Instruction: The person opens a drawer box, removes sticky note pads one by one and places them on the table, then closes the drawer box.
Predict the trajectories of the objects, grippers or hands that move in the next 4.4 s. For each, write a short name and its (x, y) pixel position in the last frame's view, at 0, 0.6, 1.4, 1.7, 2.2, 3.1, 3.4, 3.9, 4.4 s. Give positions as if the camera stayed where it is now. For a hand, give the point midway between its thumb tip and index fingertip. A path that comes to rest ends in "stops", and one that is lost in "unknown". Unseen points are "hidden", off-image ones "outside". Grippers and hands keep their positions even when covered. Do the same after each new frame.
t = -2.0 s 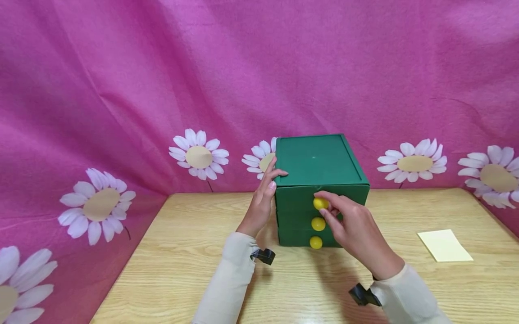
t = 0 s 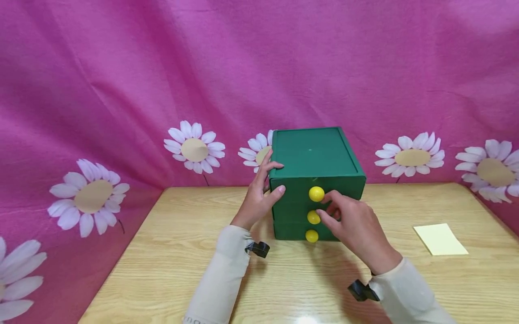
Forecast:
green drawer with yellow knob: (314, 214) (314, 214) (314, 214) (314, 216) (316, 219) (314, 224) (315, 226) (315, 229) (315, 231)
right hand: (320, 208) (313, 215) (313, 217) (313, 220) (314, 225) (315, 232) (316, 235) (317, 238) (318, 242)

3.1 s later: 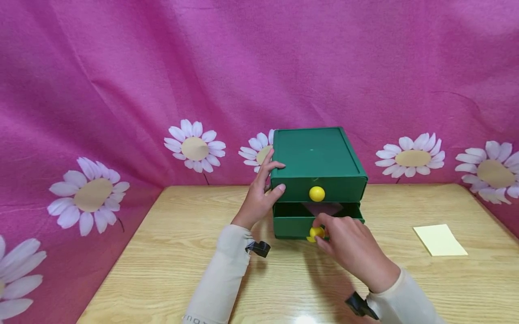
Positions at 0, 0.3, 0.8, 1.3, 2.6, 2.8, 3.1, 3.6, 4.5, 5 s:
green drawer with yellow knob: (316, 224) (317, 227) (318, 230) (319, 232) (320, 236) (320, 236) (320, 237) (321, 239) (322, 244) (322, 246)
right hand: (316, 232) (316, 235) (318, 238) (318, 242) (320, 250) (320, 251) (320, 252) (320, 256) (323, 263) (322, 265)

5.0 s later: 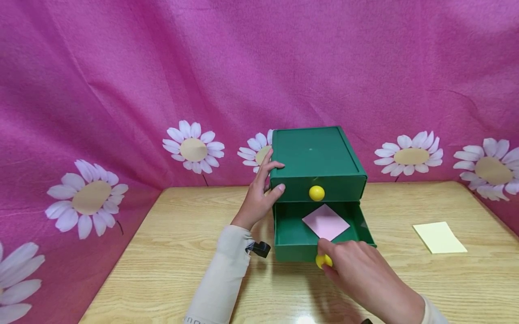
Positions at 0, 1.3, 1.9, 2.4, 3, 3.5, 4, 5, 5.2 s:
green drawer with yellow knob: (323, 246) (323, 252) (324, 255) stops
right hand: (323, 264) (323, 272) (323, 277) (323, 280) (322, 284) (326, 287) (335, 252) (328, 232) (328, 231)

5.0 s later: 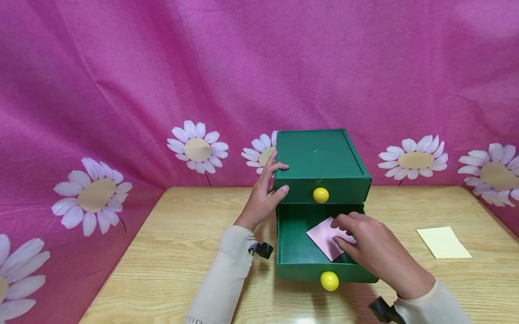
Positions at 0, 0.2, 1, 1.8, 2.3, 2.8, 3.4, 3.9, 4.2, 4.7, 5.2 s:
pink sticky note pad: (330, 238) (330, 238) (330, 238) (328, 236) (322, 234) stops
right hand: (331, 234) (331, 233) (328, 239) (331, 248) (327, 245) (327, 247) (328, 248) (328, 248) (327, 248) stops

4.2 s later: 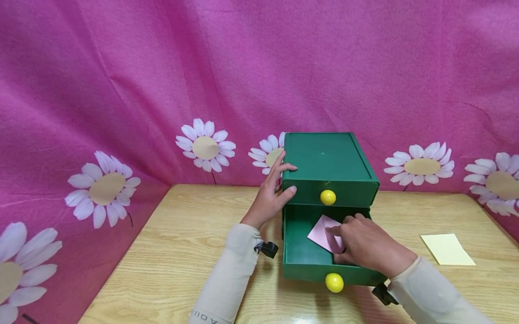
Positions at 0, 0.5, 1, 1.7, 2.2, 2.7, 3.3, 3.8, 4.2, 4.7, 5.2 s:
pink sticky note pad: (328, 234) (328, 235) (328, 233) (329, 229) (333, 227) (338, 227) (349, 226) (363, 228) (377, 228) (389, 229) (401, 227)
right hand: (332, 249) (333, 249) (332, 245) (332, 235) (337, 235) (343, 236) (353, 235) (368, 236) (380, 236) (391, 236) (401, 232)

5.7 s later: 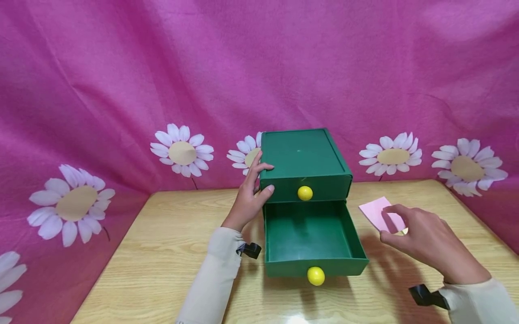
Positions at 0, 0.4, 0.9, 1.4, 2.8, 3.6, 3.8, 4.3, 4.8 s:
pink sticky note pad: (383, 216) (385, 219) (384, 225) (383, 230) (383, 235) (389, 232) (389, 232) (392, 231) (394, 231)
yellow sticky note pad: (401, 233) (401, 233) (401, 233) (401, 233) (423, 229) (429, 229) (430, 228) stops
right hand: (379, 222) (382, 224) (381, 228) (380, 236) (380, 244) (386, 240) (387, 240) stops

